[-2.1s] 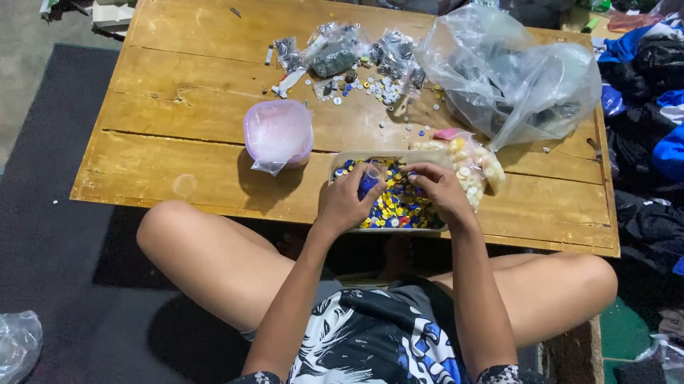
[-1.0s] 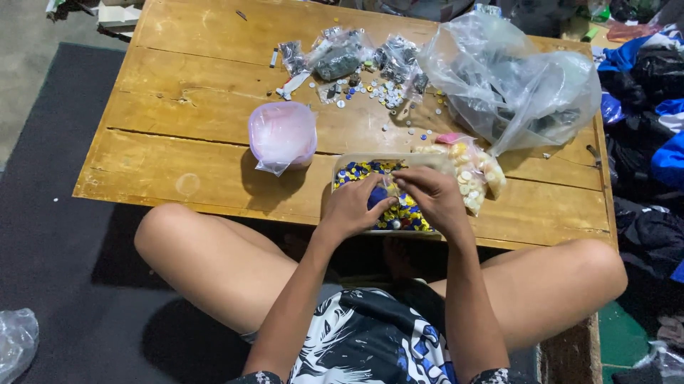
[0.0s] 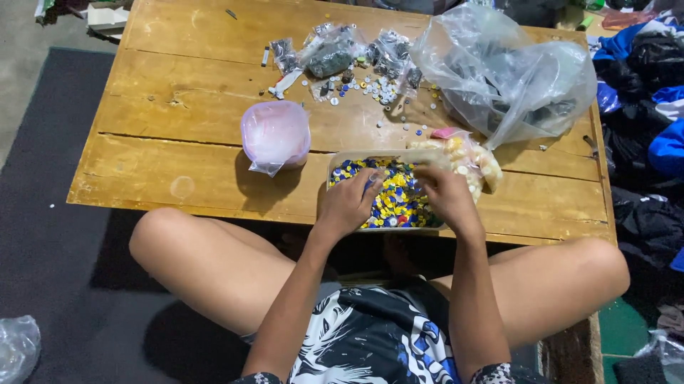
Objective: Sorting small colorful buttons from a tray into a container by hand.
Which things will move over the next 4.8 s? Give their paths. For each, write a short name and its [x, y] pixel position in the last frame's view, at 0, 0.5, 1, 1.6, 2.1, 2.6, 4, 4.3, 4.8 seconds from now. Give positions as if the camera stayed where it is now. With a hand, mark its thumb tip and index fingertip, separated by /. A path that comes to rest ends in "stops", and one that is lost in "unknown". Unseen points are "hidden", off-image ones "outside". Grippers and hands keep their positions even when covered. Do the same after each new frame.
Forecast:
small clear plastic bag of blue buttons: [372, 183] [374, 180] [374, 185] [365, 174] [359, 175] [361, 179] [370, 182] [369, 182] [374, 187]
left hand: [382, 182]/[379, 179] [380, 181]/[379, 177] [383, 186]/[378, 177] [376, 176]/[371, 167] [370, 172]/[367, 163] [374, 176]/[370, 166] [381, 184]/[373, 171] [383, 185]/[373, 171] [382, 200]/[377, 179]
right hand: [422, 184]/[409, 171] [408, 187]/[396, 175] [406, 174]/[406, 161] [409, 171]/[399, 162] [394, 181]/[388, 173] [402, 177]/[393, 170] [394, 188]/[388, 179] [393, 188]/[391, 181] [390, 178]/[384, 171]

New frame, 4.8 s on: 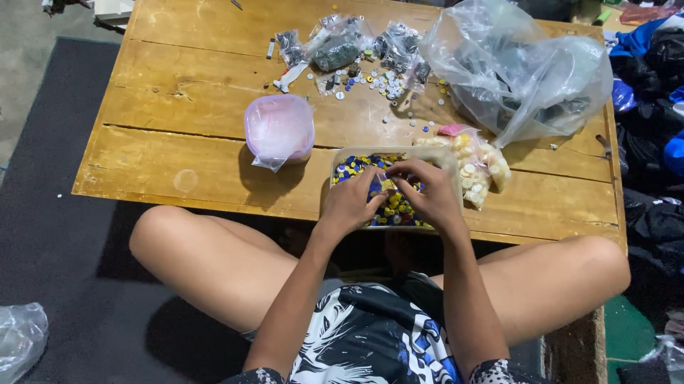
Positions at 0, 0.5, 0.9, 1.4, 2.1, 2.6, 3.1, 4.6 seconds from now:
small clear plastic bag of blue buttons: [376, 185] [377, 191] [381, 195] [381, 200] [379, 195] [378, 195] [376, 194] [358, 175]
left hand: [385, 198]/[380, 177] [379, 208]/[387, 177] [382, 207]/[393, 180] [385, 212]/[392, 186] [384, 207]/[391, 182] [379, 207]/[393, 180] [383, 204]/[396, 177] [377, 173]/[365, 164]
right hand: [393, 177]/[387, 169] [396, 184]/[391, 178] [402, 193]/[392, 196] [398, 200]/[389, 198] [390, 197]/[390, 193] [398, 201]/[388, 194] [392, 193]/[390, 188] [387, 195]/[381, 187]

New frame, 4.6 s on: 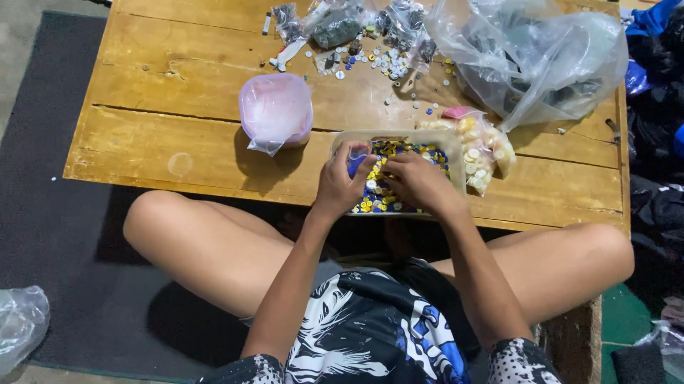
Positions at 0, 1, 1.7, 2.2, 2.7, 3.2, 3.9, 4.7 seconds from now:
small clear plastic bag of blue buttons: [358, 161] [364, 165] [368, 168] [375, 174] [363, 164] [364, 167] [366, 167] [377, 174]
left hand: [378, 159]/[366, 150] [388, 168]/[370, 150] [391, 173]/[377, 155] [389, 184]/[384, 161] [377, 159]/[371, 153] [385, 165]/[372, 153] [387, 167]/[375, 152] [385, 185]/[381, 163]
right hand: [387, 181]/[381, 173] [393, 178]/[386, 173] [405, 166]/[402, 158] [393, 158]/[386, 152] [396, 178]/[390, 169] [392, 170]/[386, 159] [406, 155]/[404, 147] [395, 167]/[384, 154]

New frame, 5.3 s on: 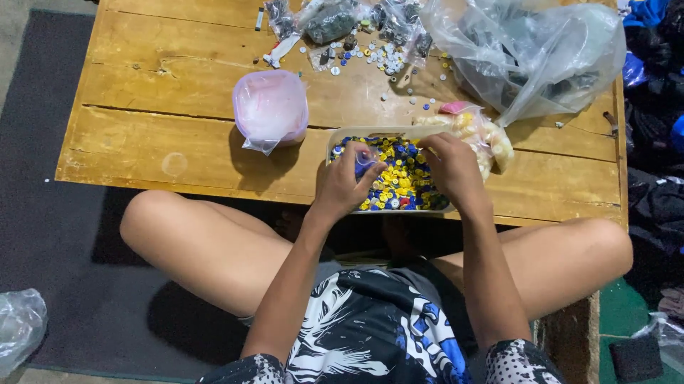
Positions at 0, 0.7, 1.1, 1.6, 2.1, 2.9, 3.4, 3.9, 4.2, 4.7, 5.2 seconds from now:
small clear plastic bag of blue buttons: [364, 163] [374, 167] [372, 168] [363, 167] [371, 166] [377, 170] [375, 165] [375, 165] [376, 168] stops
left hand: [386, 167]/[370, 156] [384, 171]/[381, 154] [386, 175]/[380, 155] [385, 167]/[368, 157] [385, 169]/[375, 153] [385, 180]/[380, 158] [386, 173]/[377, 158] [384, 170]/[377, 158] [387, 173]/[378, 158] [385, 182]/[379, 168] [392, 186]/[381, 166]
right hand: [423, 151]/[417, 144] [402, 155]/[400, 145] [411, 144]/[402, 138] [404, 165]/[398, 155] [410, 153]/[402, 144] [404, 153]/[394, 146] [425, 156]/[415, 147] [415, 154]/[408, 146] [417, 145]/[408, 141] [404, 157]/[401, 145] [408, 154]/[403, 145]

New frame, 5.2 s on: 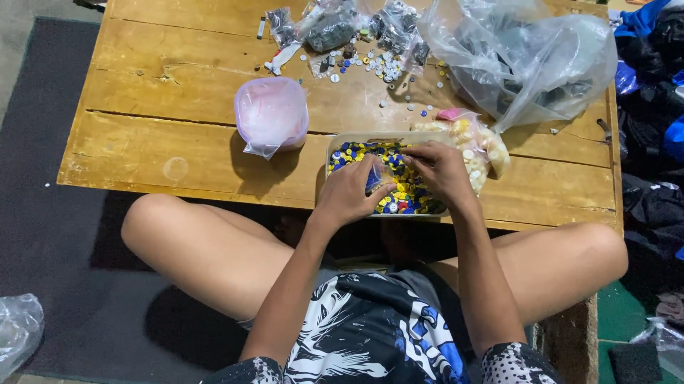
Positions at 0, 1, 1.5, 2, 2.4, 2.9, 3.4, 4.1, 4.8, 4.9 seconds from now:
small clear plastic bag of blue buttons: [375, 176] [372, 170] [371, 171] [362, 152] [360, 151] [367, 152] [368, 155] [378, 168] [367, 156] [366, 156]
left hand: [391, 190]/[380, 170] [367, 188]/[386, 152] [375, 185]/[387, 154] [373, 161]/[373, 141] [373, 148]/[369, 136] [384, 148]/[374, 143] [385, 154]/[377, 143] [386, 178]/[386, 157] [387, 152]/[374, 142] [387, 154]/[374, 144]
right hand: [406, 159]/[402, 149] [389, 172]/[381, 165] [390, 170]/[385, 163] [416, 145]/[415, 127] [393, 161]/[386, 152] [410, 158]/[404, 146] [401, 163]/[395, 157] [394, 158]/[387, 149] [391, 166]/[384, 156] [395, 165]/[387, 154]

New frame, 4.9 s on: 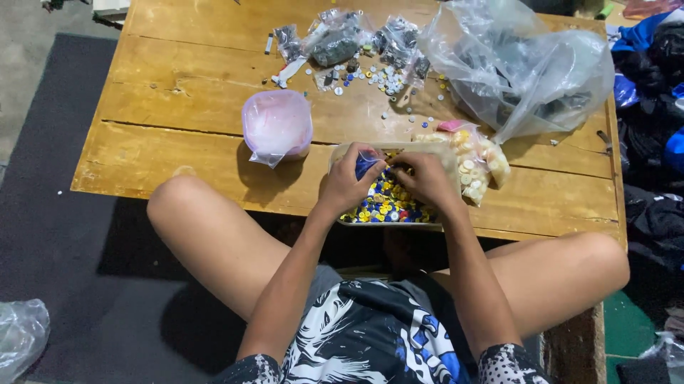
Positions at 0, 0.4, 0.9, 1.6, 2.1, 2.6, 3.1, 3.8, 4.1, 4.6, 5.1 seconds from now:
small clear plastic bag of blue buttons: [367, 164] [367, 165] [370, 165] [374, 170] [380, 174] [367, 166] stops
left hand: [387, 162]/[375, 152] [385, 164]/[375, 152] [386, 166]/[375, 154] [389, 176]/[383, 162] [391, 175]/[390, 168] [384, 162]/[377, 153] [386, 164]/[376, 153] [386, 167]/[377, 156] [388, 166]/[379, 156] stops
right hand: [396, 174]/[388, 162] [406, 174]/[394, 162] [403, 158]/[398, 150] [400, 166]/[400, 154] [405, 160]/[401, 147] [402, 180]/[394, 176] [395, 175]/[393, 164] [400, 166]/[399, 158] [398, 165]/[392, 159] [391, 178]/[387, 168] [404, 159]/[398, 148]

